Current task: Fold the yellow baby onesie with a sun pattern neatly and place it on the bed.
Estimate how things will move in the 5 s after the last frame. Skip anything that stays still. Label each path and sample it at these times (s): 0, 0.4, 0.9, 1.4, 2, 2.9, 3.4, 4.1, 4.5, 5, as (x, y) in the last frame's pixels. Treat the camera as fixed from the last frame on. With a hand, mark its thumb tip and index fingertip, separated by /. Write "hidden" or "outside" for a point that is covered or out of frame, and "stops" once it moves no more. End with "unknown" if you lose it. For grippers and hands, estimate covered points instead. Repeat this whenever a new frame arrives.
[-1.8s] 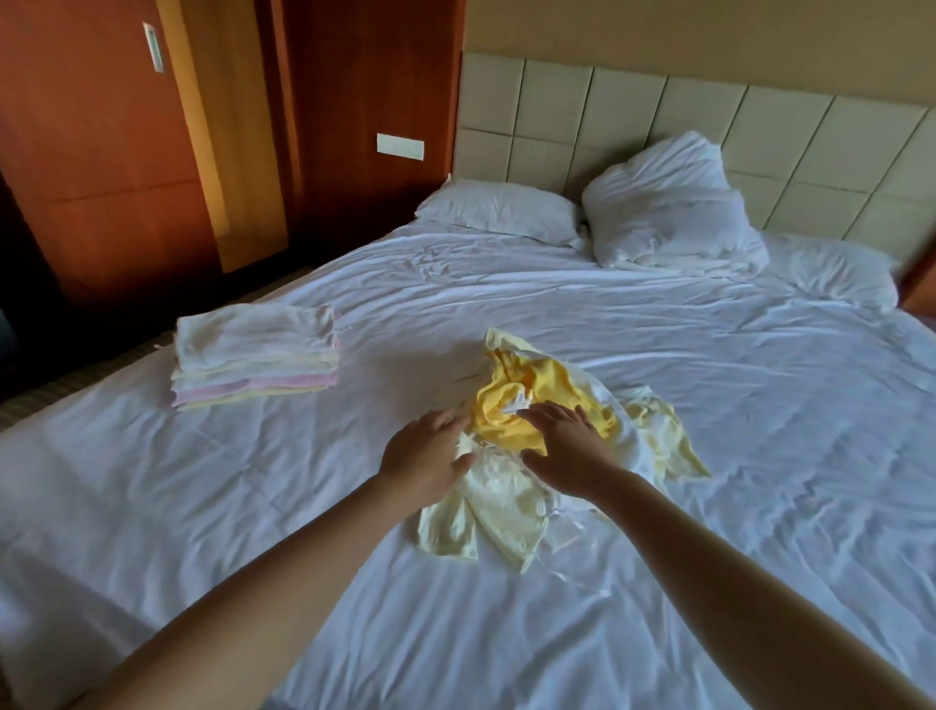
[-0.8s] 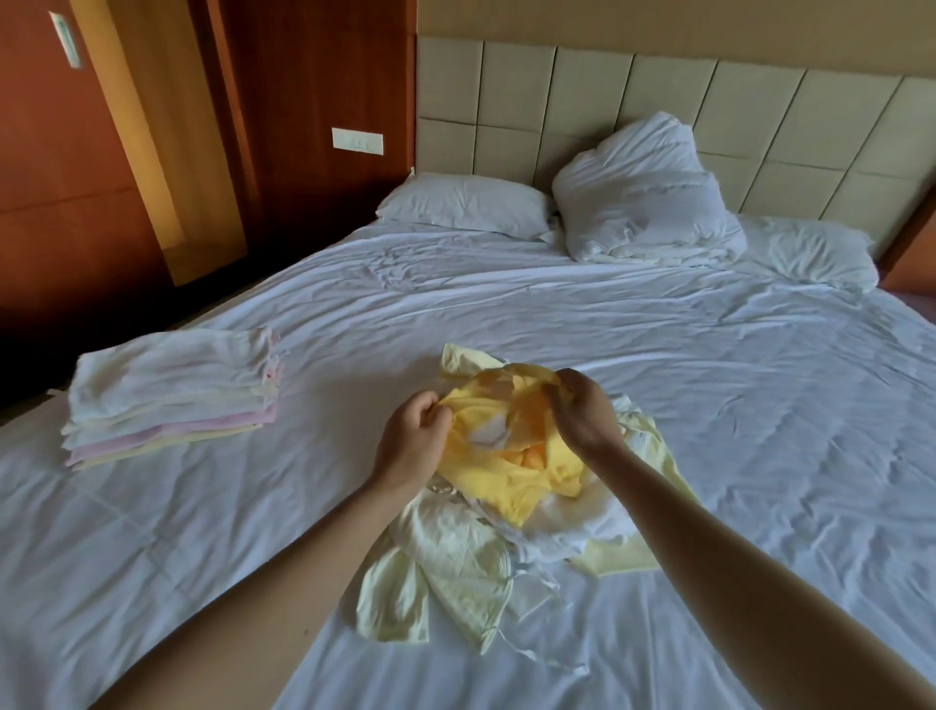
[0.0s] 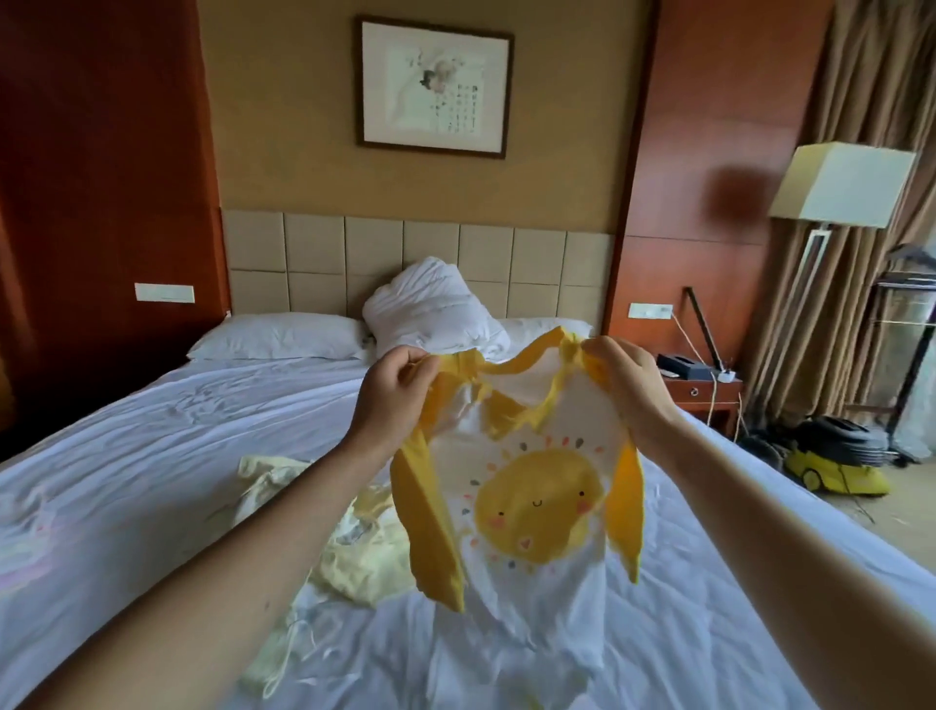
yellow and white baby onesie with sun print: (529, 542) (512, 680) outside outside (515, 608) (500, 485) (518, 551) outside (555, 694) (545, 705)
left hand: (433, 356)/(434, 368) (419, 480)/(422, 488) (381, 671)/(380, 680) (407, 693)/(399, 693) (397, 406)/(401, 415) (388, 244)/(405, 254) (360, 151)/(368, 178) (472, 472)/(469, 481) (481, 494)/(477, 498) (486, 511)/(478, 506)
right hand: (584, 341)/(575, 363) (577, 512)/(569, 526) (554, 677)/(551, 666) (529, 695)/(530, 678) (566, 419)/(560, 429) (619, 262)/(607, 263) (728, 195)/(702, 198) (630, 493)/(622, 493) (588, 509)/(585, 512) (573, 529)/(575, 524)

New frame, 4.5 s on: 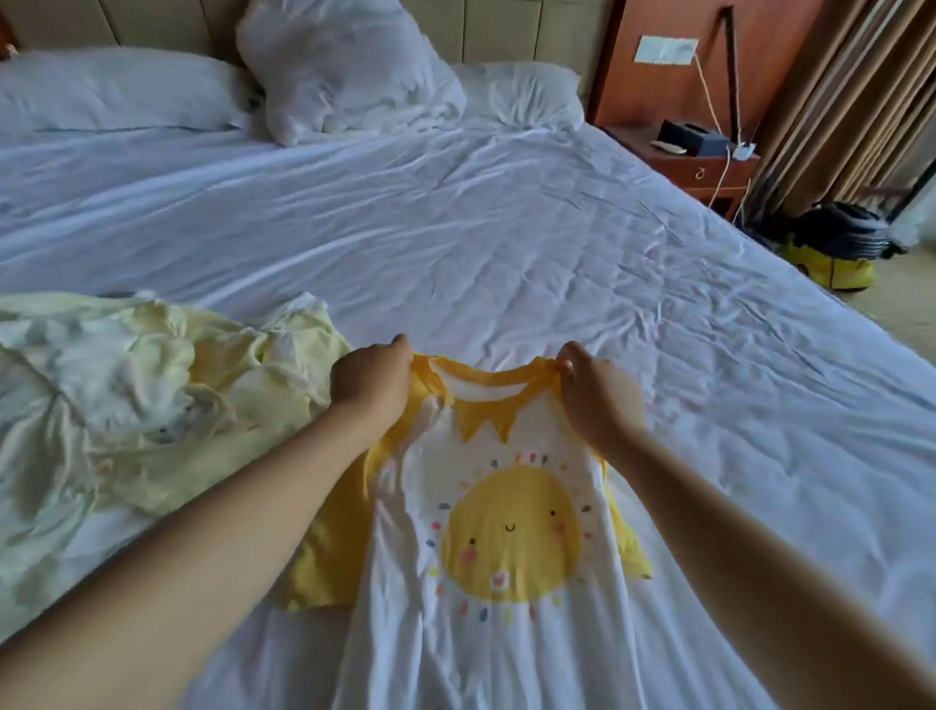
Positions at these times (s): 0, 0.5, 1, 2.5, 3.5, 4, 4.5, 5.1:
yellow and white baby onesie with sun print: (505, 600) (493, 589) (500, 623) (503, 595) (519, 585) (496, 583) stops
left hand: (399, 345)/(394, 350) (413, 362)/(403, 353) (558, 512)/(561, 466) (633, 462)/(604, 420) (570, 408)/(578, 396) (476, 391)/(455, 401) (434, 443)/(455, 398) (422, 464)/(435, 433)
right hand: (569, 361)/(565, 362) (543, 381)/(546, 371) (606, 542)/(612, 504) (719, 449)/(707, 438) (611, 370)/(615, 355) (501, 390)/(488, 391) (530, 443)/(538, 402) (512, 453)/(518, 416)

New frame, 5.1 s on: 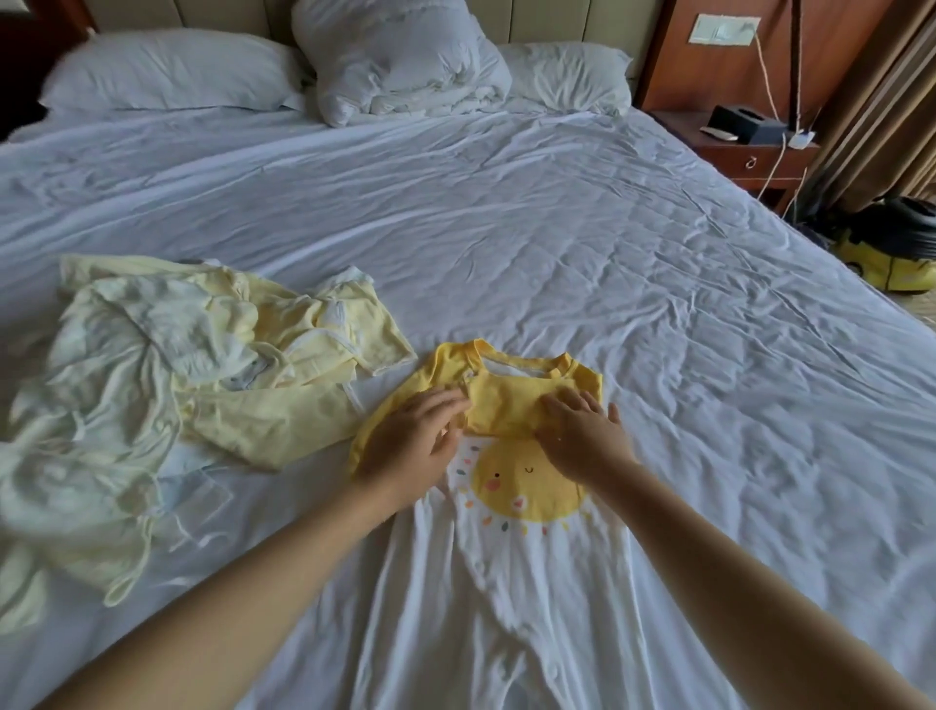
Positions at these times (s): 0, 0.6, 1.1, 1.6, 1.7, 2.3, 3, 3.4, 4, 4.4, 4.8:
yellow and white baby onesie with sun print: (512, 539) (497, 545) (470, 538) (497, 539) (506, 537) (517, 543) (507, 541) (507, 564) (506, 642) outside outside
left hand: (456, 424)/(468, 398) (369, 459)/(367, 449) (305, 318)/(315, 333) (346, 319)/(375, 327) (389, 336)/(410, 332) (498, 409)/(496, 372) (492, 436)/(497, 395) (417, 622)/(423, 555) outside outside outside
right hand: (539, 423)/(545, 390) (425, 439)/(407, 421) (334, 307)/(325, 329) (444, 311)/(438, 307) (492, 323)/(488, 318) (578, 406)/(588, 377) (534, 453)/(540, 409) (516, 607)/(535, 519) outside/(505, 700) outside outside

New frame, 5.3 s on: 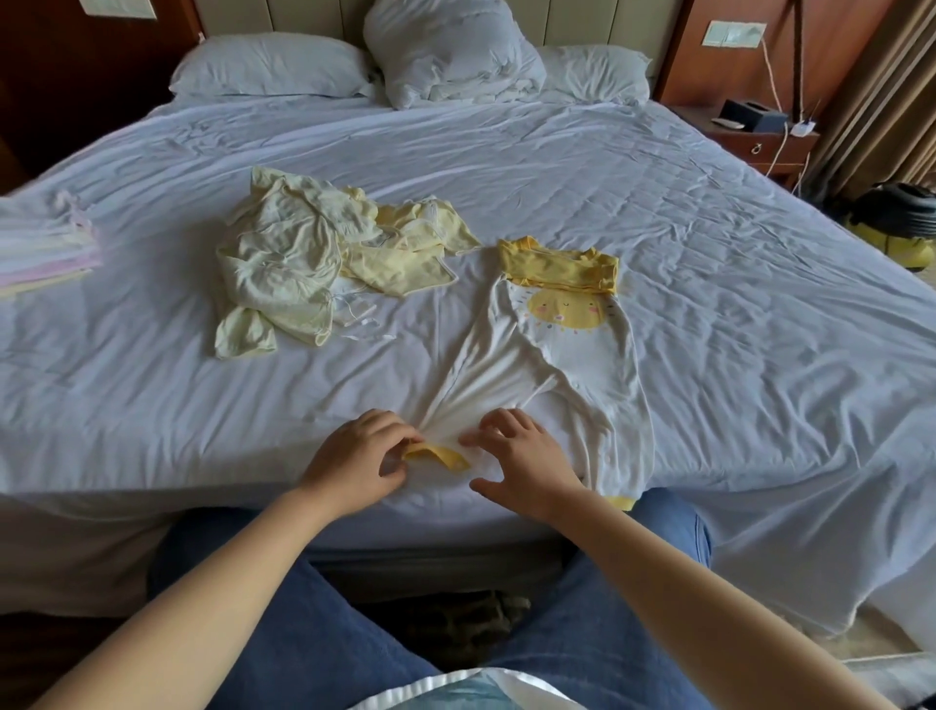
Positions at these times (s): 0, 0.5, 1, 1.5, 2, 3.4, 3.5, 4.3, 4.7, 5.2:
yellow and white baby onesie with sun print: (556, 356) (558, 351) (551, 319) (557, 322) (561, 321) (566, 340) (570, 339) (573, 323) (567, 309) (567, 317)
left hand: (403, 465)/(418, 442) (431, 434)/(446, 402) (479, 315)/(469, 318) (490, 324)/(472, 320) (509, 334)/(516, 327) (585, 477)/(601, 465) (603, 473)/(607, 464) (611, 360)/(600, 369) (576, 306)/(560, 321) (572, 315)/(566, 315)
right hand: (469, 478)/(461, 434) (477, 414)/(478, 412) (535, 298)/(533, 313) (535, 310)/(538, 311) (538, 338)/(550, 327) (648, 482)/(612, 449) (645, 496)/(612, 448) (662, 365)/(658, 376) (626, 307)/(619, 310) (614, 329)/(619, 316)

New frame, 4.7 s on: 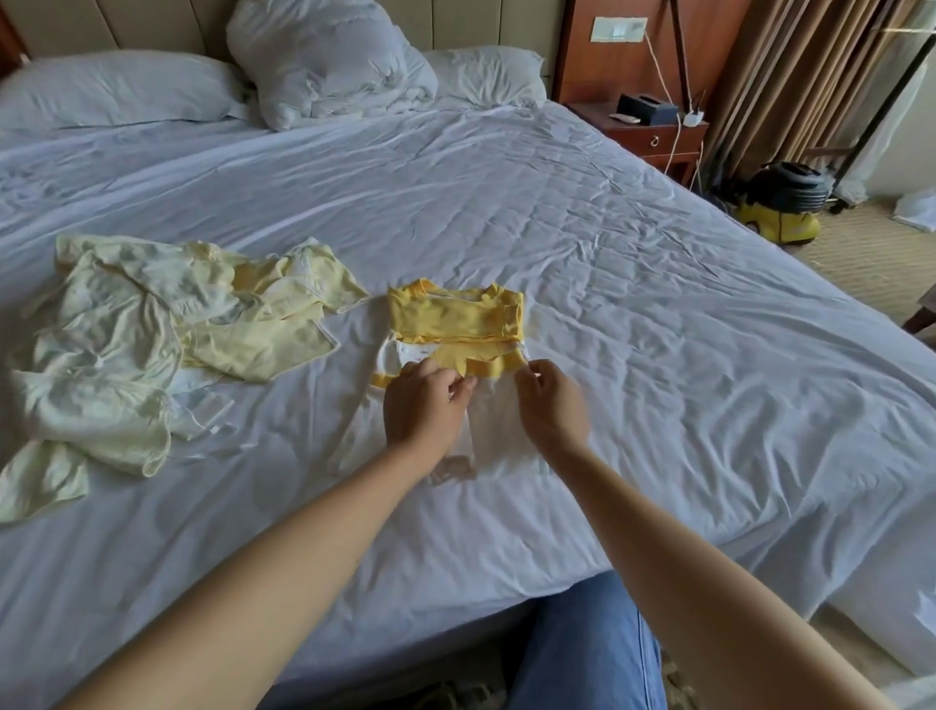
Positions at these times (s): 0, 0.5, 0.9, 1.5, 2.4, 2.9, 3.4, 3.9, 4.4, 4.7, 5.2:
yellow and white baby onesie with sun print: (461, 381) (465, 384) (456, 386) (453, 386) (452, 394) (454, 444) (457, 365) (462, 375) (460, 368) (456, 367) (463, 384)
left hand: (469, 378)/(454, 395) (468, 385)/(463, 383) (431, 427)/(427, 385) (418, 462)/(416, 402) (386, 465)/(391, 463) (383, 510)/(342, 505) (381, 306)/(370, 314) (396, 312)/(386, 320) (387, 352)/(355, 349) (371, 363)/(373, 348) (400, 339)/(401, 327)
right hand: (527, 370)/(521, 371) (520, 390)/(525, 371) (474, 435)/(473, 385) (480, 466)/(483, 415) (532, 454)/(481, 448) (522, 454)/(524, 467) (541, 310)/(541, 308) (534, 324)/(535, 317) (540, 356)/(569, 341) (542, 367)/(552, 343) (543, 345)/(572, 329)

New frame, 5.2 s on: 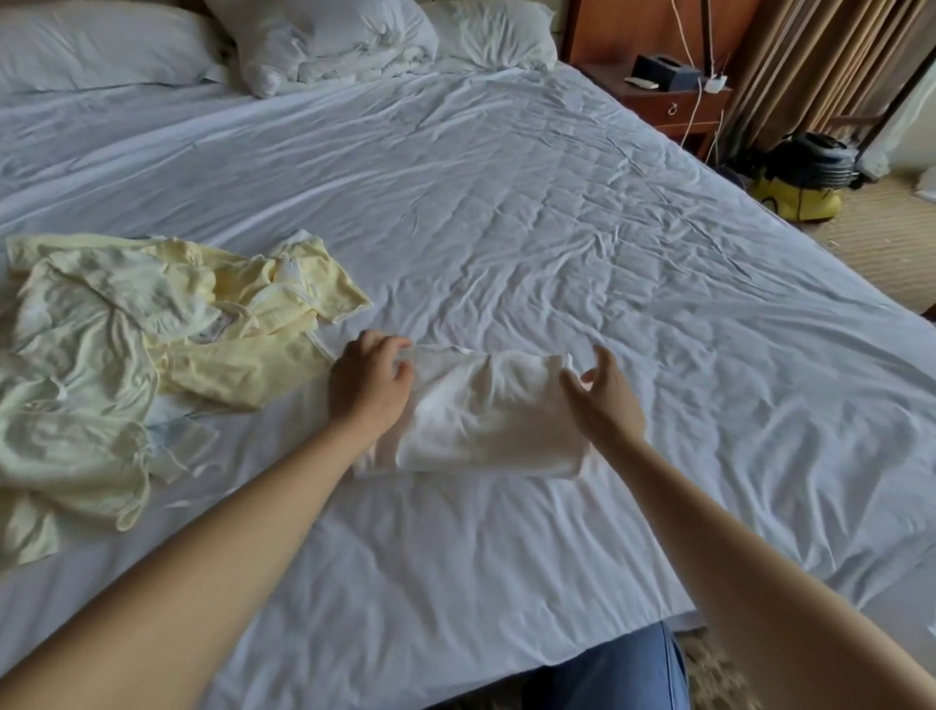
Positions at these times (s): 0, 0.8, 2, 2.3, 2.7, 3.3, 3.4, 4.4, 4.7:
yellow and white baby onesie with sun print: (475, 411) (483, 417) (470, 418) (461, 416) (295, 444) outside outside outside outside
left hand: (405, 362)/(405, 347) (446, 346)/(440, 335) (411, 398)/(395, 372) (397, 406)/(399, 365) (185, 451)/(181, 396) outside outside outside outside
right hand: (565, 369)/(596, 348) (556, 358)/(562, 334) (532, 413)/(532, 375) (530, 409)/(519, 368) (387, 413)/(368, 362) outside outside outside outside

